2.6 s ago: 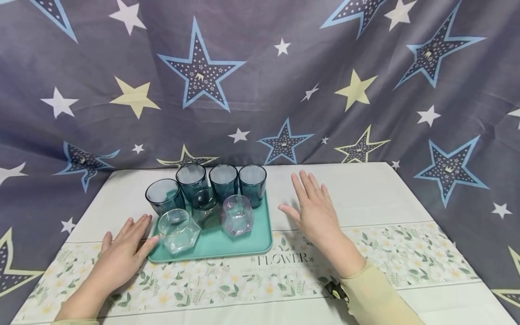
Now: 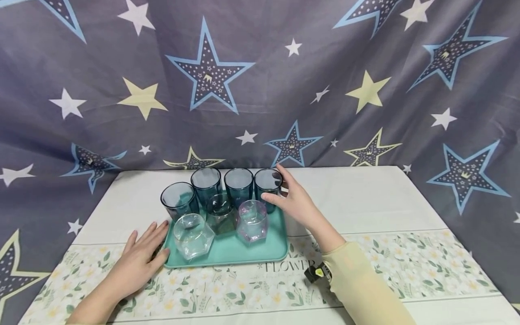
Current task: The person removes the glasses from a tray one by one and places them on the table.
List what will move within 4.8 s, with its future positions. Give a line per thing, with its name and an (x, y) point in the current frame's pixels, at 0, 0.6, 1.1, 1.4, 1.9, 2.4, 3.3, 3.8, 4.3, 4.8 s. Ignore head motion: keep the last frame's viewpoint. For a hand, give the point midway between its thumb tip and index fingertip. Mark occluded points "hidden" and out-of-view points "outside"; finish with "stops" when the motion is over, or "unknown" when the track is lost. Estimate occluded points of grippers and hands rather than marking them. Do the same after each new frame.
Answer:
tall blue glass tumbler: (268, 189) (270, 189) (279, 182) (287, 179) (300, 176) (303, 177) stops
right hand: (265, 178) (264, 181) (276, 171) (285, 167) (297, 165) (300, 167) (300, 168) (300, 169) (304, 161) (288, 151)

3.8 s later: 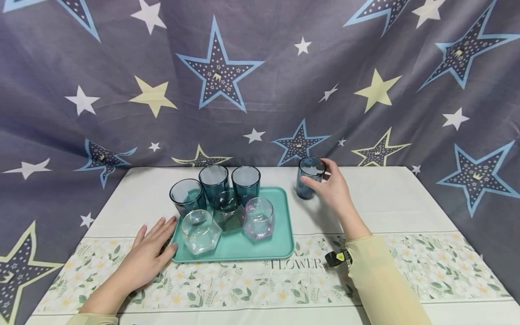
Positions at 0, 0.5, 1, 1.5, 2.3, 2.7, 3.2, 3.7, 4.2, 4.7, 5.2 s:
tall blue glass tumbler: (246, 185) (246, 185) (246, 185) (246, 185) (246, 185) (246, 185) (246, 185) (246, 185) (246, 185) (251, 179) (258, 172)
right hand: (307, 168) (312, 160) (295, 150) (261, 154) (241, 173) (240, 176) (240, 177) (240, 178) (239, 177) (245, 169) (251, 161)

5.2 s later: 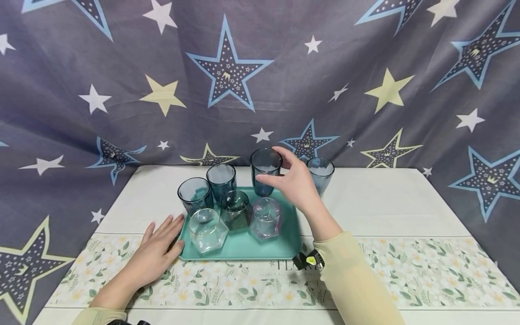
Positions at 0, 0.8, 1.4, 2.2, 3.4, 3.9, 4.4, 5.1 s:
tall blue glass tumbler: (266, 172) (283, 166) (315, 176) (342, 178) (348, 175) (348, 178) stops
right hand: (259, 161) (278, 155) (309, 162) (337, 163) (345, 162) (344, 165) stops

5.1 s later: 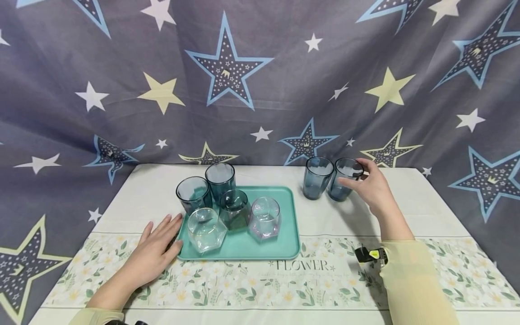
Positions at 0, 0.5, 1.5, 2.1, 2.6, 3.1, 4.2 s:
right hand: (342, 167) (343, 167) (321, 143) (258, 147) (227, 160) (219, 169) (217, 172)

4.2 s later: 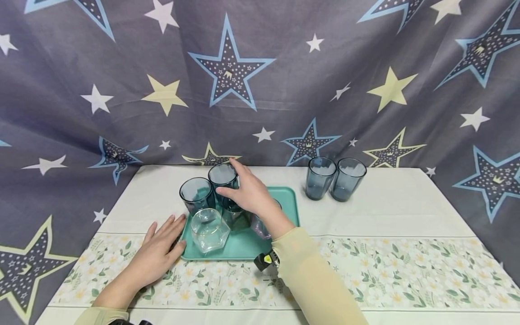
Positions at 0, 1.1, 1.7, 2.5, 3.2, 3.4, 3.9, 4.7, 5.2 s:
tall blue glass tumbler: (224, 182) (228, 185) (235, 171) (251, 161) (294, 167) (309, 173) (347, 189) (378, 189) (378, 183)
right hand: (219, 172) (223, 174) (231, 162) (247, 152) (294, 157) (310, 161) (346, 177) (379, 175) (381, 170)

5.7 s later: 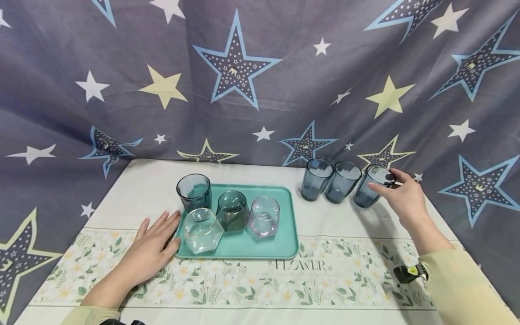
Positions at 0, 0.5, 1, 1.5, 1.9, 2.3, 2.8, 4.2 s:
right hand: (374, 174) (372, 174) (370, 174) (373, 167) (356, 155) (316, 153) (269, 157) (193, 181)

